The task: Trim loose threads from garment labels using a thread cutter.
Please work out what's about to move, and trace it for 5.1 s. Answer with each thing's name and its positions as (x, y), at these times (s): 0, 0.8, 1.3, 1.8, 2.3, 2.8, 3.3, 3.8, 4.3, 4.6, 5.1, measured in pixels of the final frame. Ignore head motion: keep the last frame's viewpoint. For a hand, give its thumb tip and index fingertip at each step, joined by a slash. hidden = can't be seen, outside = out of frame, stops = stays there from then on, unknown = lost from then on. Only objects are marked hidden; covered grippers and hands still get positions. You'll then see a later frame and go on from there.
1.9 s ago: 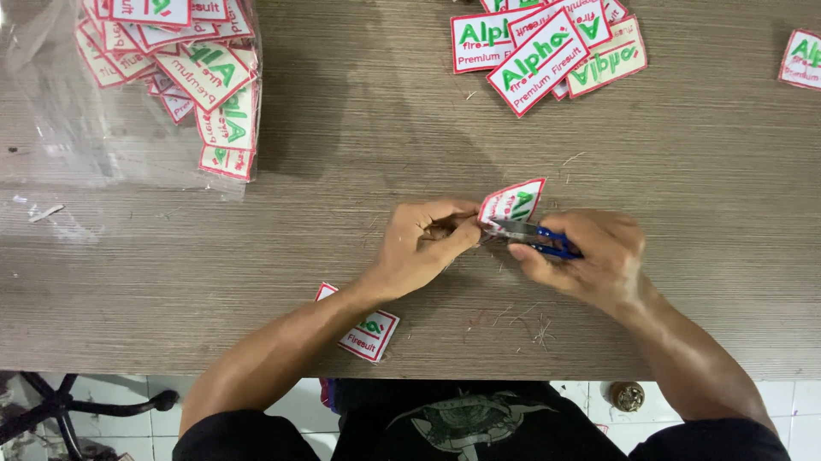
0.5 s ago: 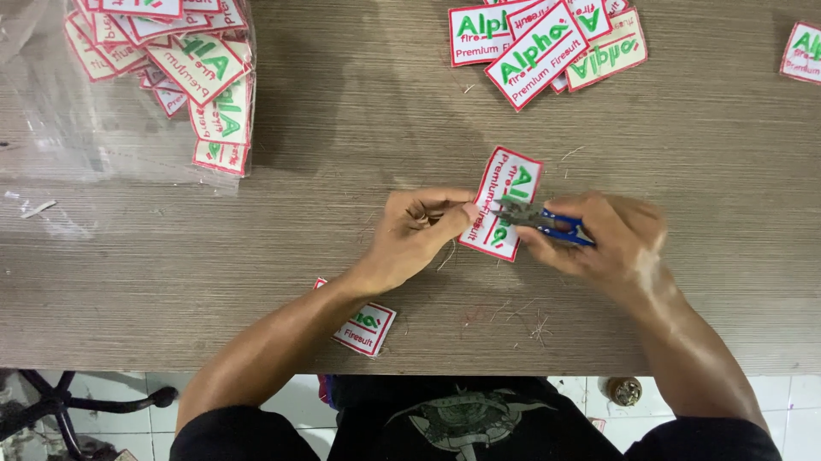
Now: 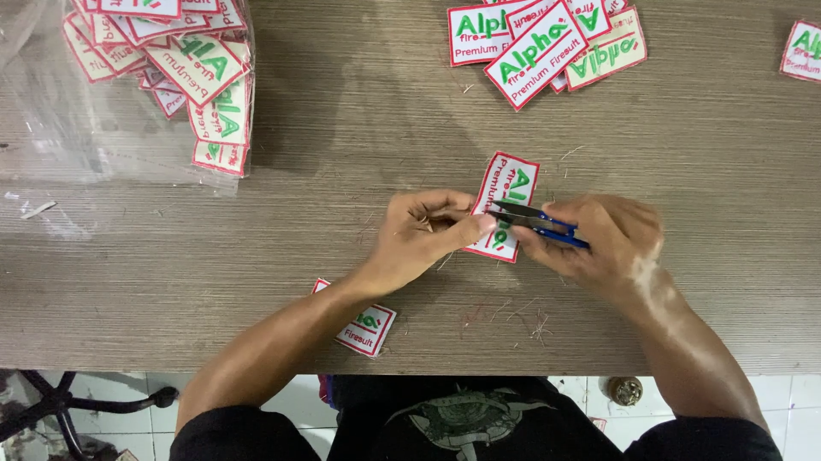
red-bordered Alpha label: (502, 206) (500, 209) (504, 209) (503, 216) (514, 211) (519, 203) (510, 196) (514, 194) (518, 190) (509, 198) (521, 208)
blue thread cutter: (540, 223) (537, 227) (534, 216) (525, 221) (542, 228) (550, 225) (574, 204) (572, 203) (556, 221) (535, 225) (550, 227)
left hand: (485, 225)/(483, 212) (480, 219)/(485, 212) (483, 228)/(492, 219) (483, 234)/(488, 225) (487, 232)/(484, 169) (480, 219)/(488, 169) (471, 212)/(485, 179) (440, 164)/(449, 156) (476, 210)/(488, 194) (480, 216)/(492, 206) (481, 227)/(491, 218)
right hand: (520, 218)/(548, 206) (520, 223)/(549, 211) (526, 216)/(545, 192) (524, 223)/(545, 215) (526, 228)/(548, 208) (525, 243)/(560, 212) (532, 212)/(547, 207) (532, 202)/(543, 212) (542, 229)/(558, 209) (519, 232)/(539, 220) (531, 230)/(552, 216)

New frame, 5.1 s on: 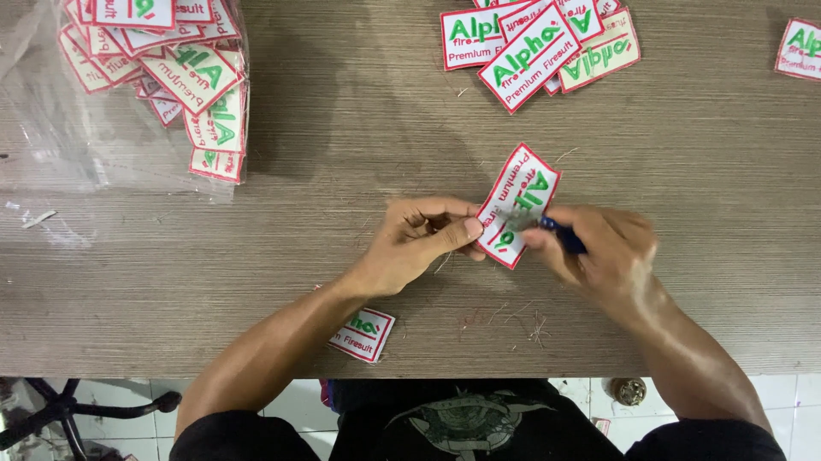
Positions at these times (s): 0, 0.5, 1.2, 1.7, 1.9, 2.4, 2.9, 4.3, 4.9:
red-bordered Alpha label: (517, 206) (512, 210) (486, 202) (493, 228) (496, 199) (477, 232) (493, 213) (495, 232) (483, 199)
blue thread cutter: (546, 225) (580, 198) (530, 224) (558, 209) (566, 197) (546, 223) (609, 162) (547, 201) (542, 201)
left hand: (477, 226)/(487, 217) (475, 221)/(469, 180) (474, 211)/(484, 204) (478, 216)/(477, 207) (419, 168)/(423, 174) (430, 157)/(441, 146) (479, 206)/(478, 188) (479, 226)/(489, 213) (472, 199)/(473, 178)
right hand: (527, 229)/(548, 214) (547, 197)/(560, 213) (516, 224)/(527, 233) (508, 209)/(530, 198) (541, 190)/(549, 206) (506, 223)/(511, 227) (581, 147)/(569, 187) (516, 205)/(526, 217) (523, 205)/(552, 182)

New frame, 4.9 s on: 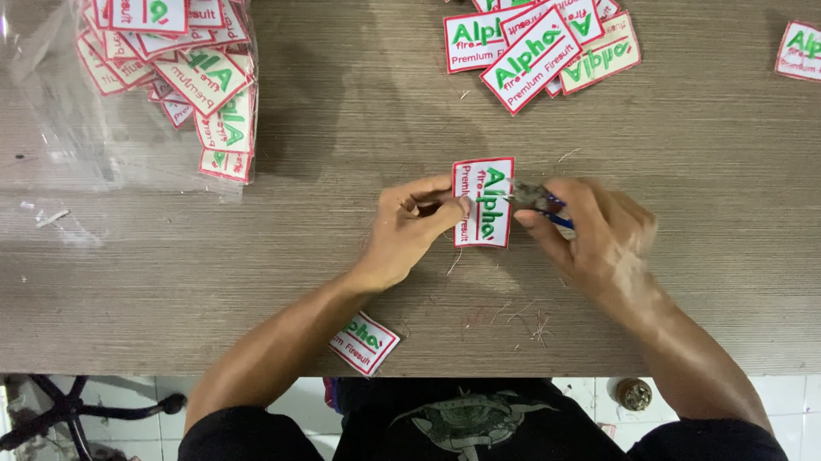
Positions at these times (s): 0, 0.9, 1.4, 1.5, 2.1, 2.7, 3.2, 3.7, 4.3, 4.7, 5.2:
red-bordered Alpha label: (482, 202) (483, 210) (483, 212) (483, 213) (487, 221) (487, 222) (488, 223) (488, 226) (491, 230) (491, 227) (488, 233)
blue thread cutter: (540, 204) (528, 212) (527, 218) (532, 218) (531, 223) (538, 218) (534, 219) (532, 225) (534, 233) (535, 224) (521, 224)
left hand: (471, 202)/(472, 182) (479, 208)/(480, 183) (478, 207)/(473, 173) (480, 208)/(474, 174) (486, 217)/(481, 178) (484, 219)/(481, 174) (486, 220)/(480, 171) (482, 221)/(478, 174) (487, 220)/(488, 184) (484, 217)/(487, 186) (475, 197)/(477, 184)
right hand: (521, 208)/(549, 185) (507, 214)/(531, 197) (512, 220)/(532, 209) (513, 221)/(536, 209) (511, 226)/(535, 213) (523, 222)/(548, 210) (513, 224)/(538, 214) (509, 228)/(535, 226) (519, 233)/(541, 231) (514, 223)/(537, 230) (498, 227)/(517, 237)

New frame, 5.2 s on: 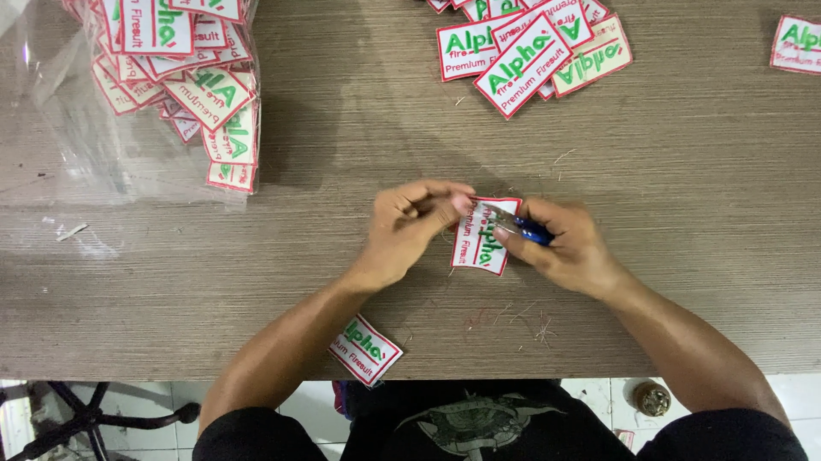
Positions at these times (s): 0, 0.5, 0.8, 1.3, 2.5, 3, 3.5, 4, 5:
red-bordered Alpha label: (485, 234) (485, 227) (486, 229) (478, 214) (483, 195) (783, 73) (746, 38) (644, 59) (644, 59)
red-bordered Alpha label: (363, 348) (363, 348) (363, 348) (363, 348) (363, 348) (363, 348) (363, 348) (363, 348) (368, 270)
blue thread cutter: (516, 224) (550, 195) (543, 200) (545, 199) (534, 215) (705, 129) (710, 99) (532, 188) (409, 259)
left hand: (468, 199)/(470, 186) (471, 222)/(473, 215) (473, 218)/(474, 213) (465, 201)/(466, 190) (461, 203)/(456, 170) (409, 174)/(426, 146) (497, 234)/(489, 170) (348, 115)/(408, 91) (308, 117)/(390, 109)
right hand: (493, 228)/(512, 237) (520, 190)/(523, 238) (503, 218)/(517, 188) (521, 189)/(510, 203) (501, 209)/(508, 212) (680, 100)/(665, 100) (701, 97)/(716, 64) (512, 183)/(507, 172) (417, 271)/(410, 252)

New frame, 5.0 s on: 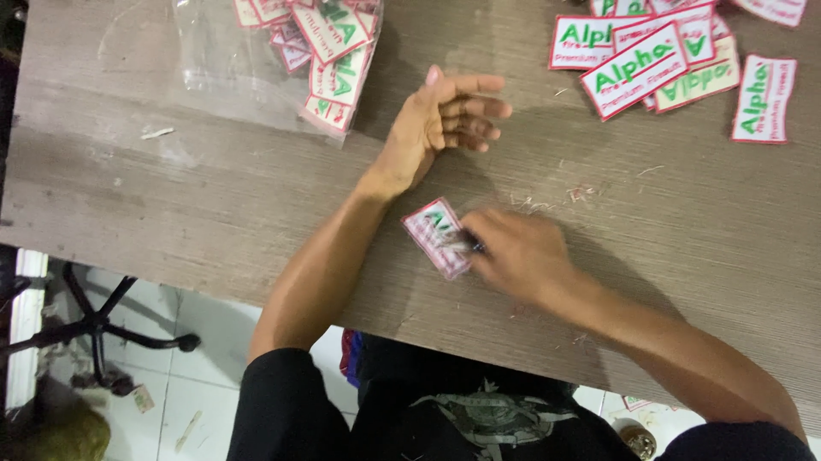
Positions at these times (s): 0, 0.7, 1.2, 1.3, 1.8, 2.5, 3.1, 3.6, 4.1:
red-bordered Alpha label: (440, 238) (541, 178) (580, 155) (588, 157) (554, 132) (556, 113) (584, 160) (647, 150) (632, 162)
blue thread cutter: (464, 241) (591, 180) (639, 170) (660, 154) (617, 174) (640, 156) (681, 185) (713, 194) (798, 213)
left hand: (431, 73)/(501, 85) (478, 108)/(524, 133) (541, 142)/(536, 125) (534, 174)/(531, 142) (541, 161)/(536, 151) (542, 149)/(538, 159) (519, 192)/(518, 189) (522, 206)/(529, 141) (506, 200)/(514, 169)
right hand: (469, 255)/(467, 235) (541, 184)/(548, 192) (558, 172)/(580, 181) (581, 152)/(595, 154) (556, 172)/(558, 174) (585, 145)/(577, 168) (535, 201)/(539, 196) (551, 204)/(570, 223) (562, 215)/(560, 225)

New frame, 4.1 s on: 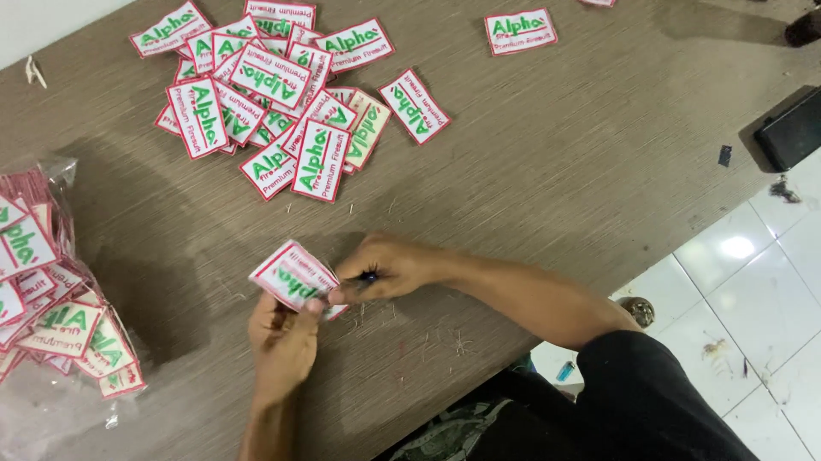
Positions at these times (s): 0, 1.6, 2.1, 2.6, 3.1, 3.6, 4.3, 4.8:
red-bordered Alpha label: (300, 280) (261, 254) (273, 253) (280, 235) (277, 235) (298, 226) (303, 249) (317, 270)
blue thread cutter: (366, 277) (378, 201) stops
small yellow lighter: hidden hidden hidden hidden (442, 190) (373, 227) (374, 224) (379, 222)
left hand: (318, 303)/(307, 277) (276, 265)/(281, 260) (289, 265)/(293, 258) (295, 250)/(292, 232) (290, 244)/(293, 235) (289, 241)/(285, 229) (312, 254)/(310, 260) (342, 270)/(332, 280)

